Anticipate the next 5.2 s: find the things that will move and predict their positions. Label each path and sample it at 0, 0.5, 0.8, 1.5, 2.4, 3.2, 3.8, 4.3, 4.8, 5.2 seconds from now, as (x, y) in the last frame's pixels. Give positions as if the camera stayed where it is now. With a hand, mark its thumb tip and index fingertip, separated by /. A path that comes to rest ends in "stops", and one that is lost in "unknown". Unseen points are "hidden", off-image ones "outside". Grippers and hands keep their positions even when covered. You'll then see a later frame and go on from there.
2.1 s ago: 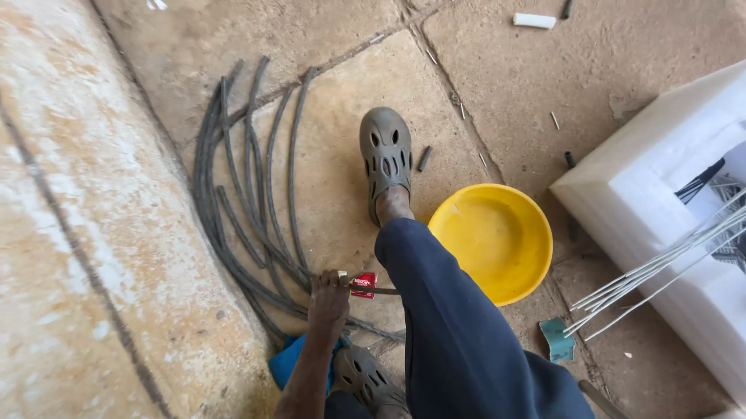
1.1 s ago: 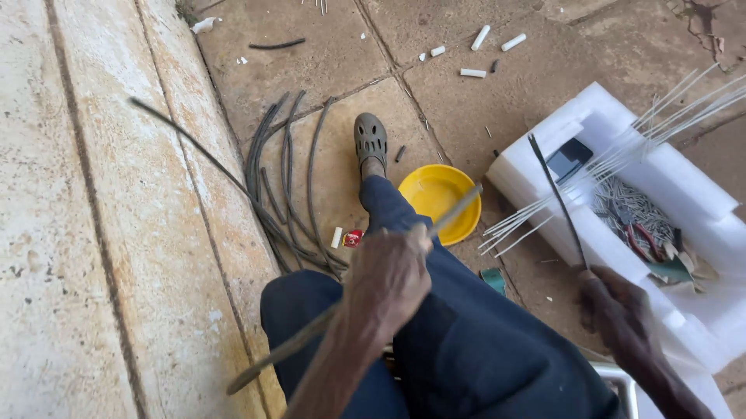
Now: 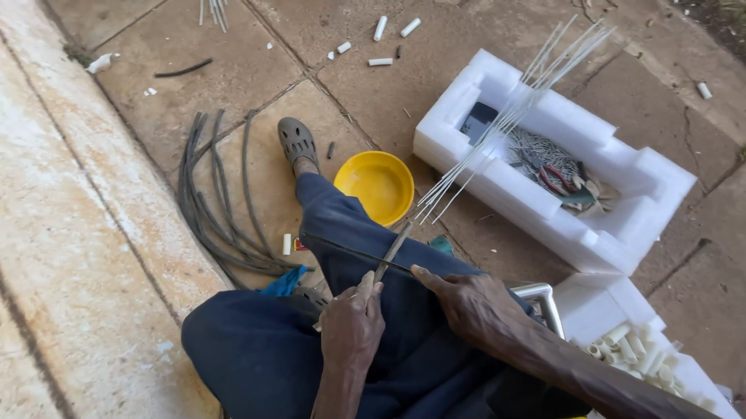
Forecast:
hacksaw blade: (364, 255) (373, 240) (365, 229) (329, 289) (333, 317) (334, 307) (329, 306) (320, 298) (331, 254) (339, 233)
left hand: (377, 287)/(367, 271) (381, 279)/(381, 281) (385, 265)/(376, 245) (326, 330)/(322, 321) (342, 335)/(344, 345) (347, 325)/(344, 331) (344, 322)/(341, 328) (346, 319)/(340, 333) (347, 319)/(343, 329) (342, 322)/(339, 323)
right hand: (443, 291)/(413, 264) (455, 291)/(433, 260) (447, 286)/(425, 253) (387, 327)/(370, 302) (392, 346)/(377, 332) (394, 345)/(375, 329) (382, 341)/(374, 333) (379, 332)/(363, 319) (379, 302)/(379, 291) (373, 291)/(378, 283)

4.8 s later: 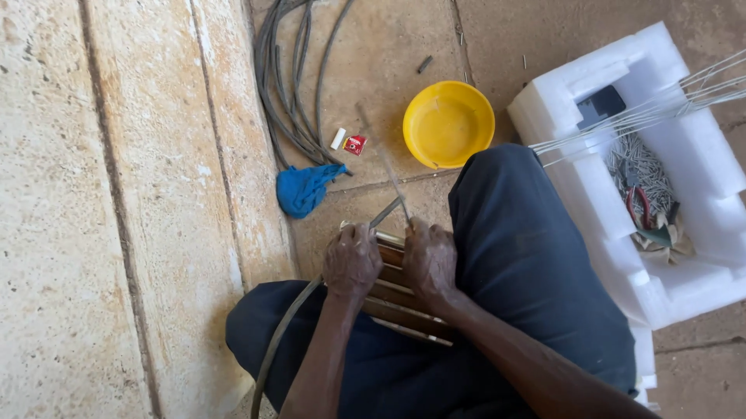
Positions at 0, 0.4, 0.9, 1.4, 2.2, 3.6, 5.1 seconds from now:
long grey rubber hose: (277, 333) (278, 314) (281, 316) (286, 316) (268, 343) (260, 345) (254, 351)
hacksaw blade: (386, 165) (404, 148) (395, 150) (381, 219) (361, 223) (349, 214) (341, 213)
left hand: (374, 230)/(365, 238) (369, 231)/(364, 231) (371, 228)/(364, 228) (357, 238)/(353, 235) (363, 243)/(357, 236) (366, 239)/(359, 243) (365, 233)/(356, 239)
right hand: (409, 231)/(413, 222) (409, 219)/(416, 214) (411, 224)/(412, 213) (407, 268)/(399, 240) (405, 282)/(395, 259) (398, 267)/(378, 238) (379, 259)/(362, 232)

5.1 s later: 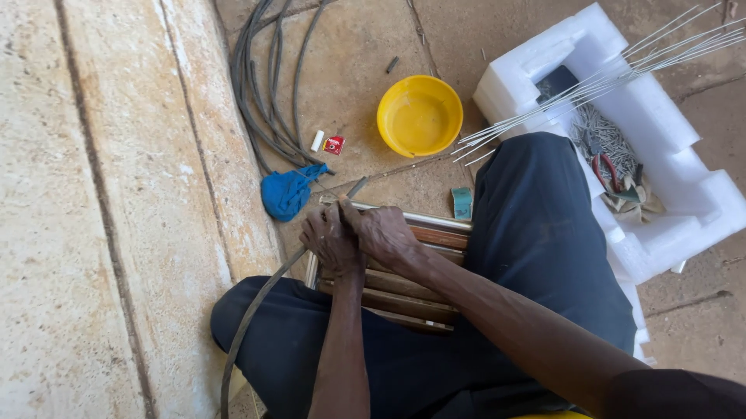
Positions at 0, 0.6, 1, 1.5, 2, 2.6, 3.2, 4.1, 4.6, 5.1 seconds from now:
long grey rubber hose: (245, 322) (247, 310) (258, 304) (259, 300) (271, 286) (270, 292) (268, 296) (277, 281) (251, 305) (251, 302)
hacksaw blade: (321, 186) (319, 185) (320, 190) (315, 192) (323, 190) (326, 192) (325, 192) (332, 196) (328, 196) (334, 192)
right hand: (361, 226)/(343, 203) (362, 224)/(341, 202) (355, 220)/(338, 199) (360, 226)/(340, 201) (367, 232)/(348, 204) (363, 239)/(350, 216) (365, 230)/(348, 212) (387, 237)/(366, 211) (386, 242)/(370, 224) (383, 241)/(373, 232)

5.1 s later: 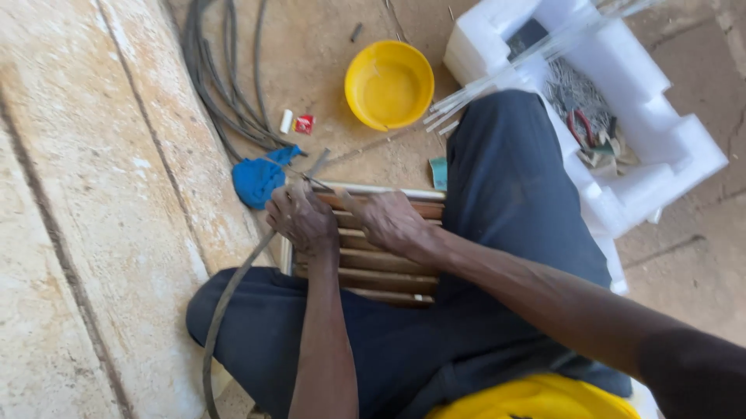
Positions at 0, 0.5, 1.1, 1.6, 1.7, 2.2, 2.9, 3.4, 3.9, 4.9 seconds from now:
right hand: (359, 223)/(348, 214) (365, 220)/(340, 194) (366, 221)/(346, 205) (362, 220)/(345, 207) (368, 220)/(352, 208) (371, 223)/(363, 220) (337, 207)/(334, 204) (348, 212)/(352, 213) (357, 212)/(357, 213) (366, 217)/(345, 203)

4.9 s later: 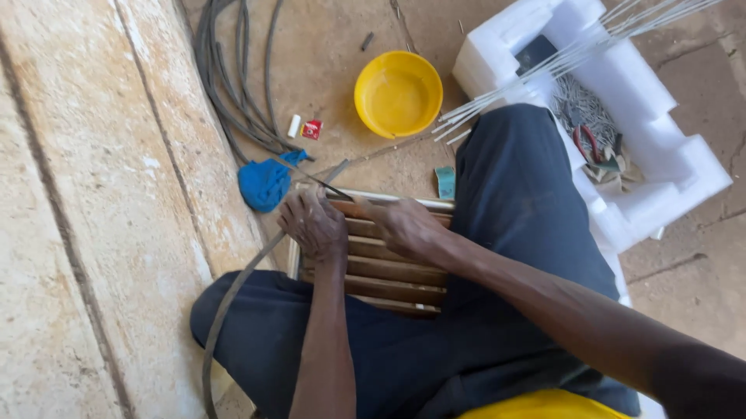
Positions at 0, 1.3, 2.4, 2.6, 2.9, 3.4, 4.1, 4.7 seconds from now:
long grey rubber hose: (225, 304) (224, 310) (221, 309) (223, 312) (221, 307) (231, 309) (254, 289) (242, 228)
hacksaw blade: (317, 182) (300, 174) (297, 174) (315, 186) (296, 174) (332, 190) (350, 165) (359, 96)
left hand: (317, 191)/(319, 205) (320, 189)/(319, 205) (324, 189)/(319, 205) (322, 190)/(320, 202) (324, 190)/(317, 201) (339, 197)/(333, 207) (358, 184)/(341, 186) (377, 130)/(367, 127)
right hand: (376, 226)/(355, 211) (344, 208)/(331, 201) (342, 207)/(327, 198) (366, 222)/(354, 214) (344, 214)/(335, 205) (390, 225)/(380, 224) (411, 214)/(383, 187) (413, 154)/(392, 130)

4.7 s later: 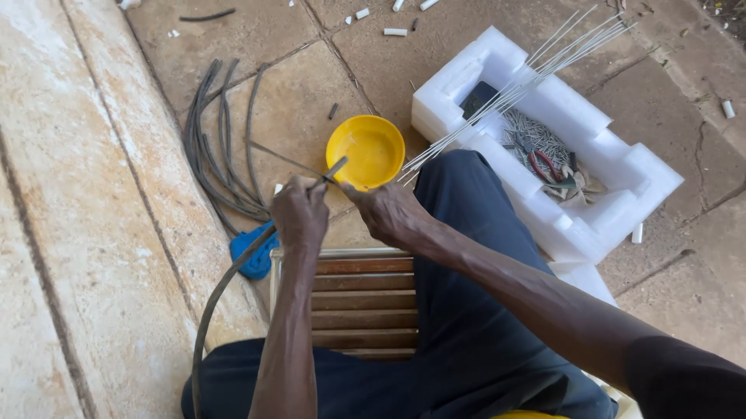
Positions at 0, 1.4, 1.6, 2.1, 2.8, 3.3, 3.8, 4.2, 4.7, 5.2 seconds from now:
long grey rubber hose: (214, 297) (254, 245) (252, 245) (300, 276) (257, 277) (257, 334) (227, 364) (221, 380) (215, 388) (211, 393)
hacksaw blade: (301, 166) (331, 79) (372, 78) (382, 108) (382, 94) (371, 70) (303, 109) (286, 208) (272, 238) (267, 241)
short grey hose piece: hidden hidden hidden hidden hidden (375, 142) (330, 175) stops
left hand: (327, 189)/(318, 188) (343, 130)/(341, 130) (342, 136)/(341, 133) (385, 168)/(385, 178) (405, 206)/(403, 215) (321, 220)/(322, 219) (282, 248)/(278, 240) (280, 253)/(277, 257) (287, 253)/(280, 255) (279, 257)/(279, 262)
right hand: (356, 206)/(336, 189) (360, 140)/(357, 121) (376, 124)/(371, 128) (387, 125)/(377, 129) (385, 129)/(383, 140) (371, 105)/(366, 119) (341, 175)/(338, 187) (338, 246)/(337, 248) (326, 270)/(314, 253) (325, 273)/(307, 251)

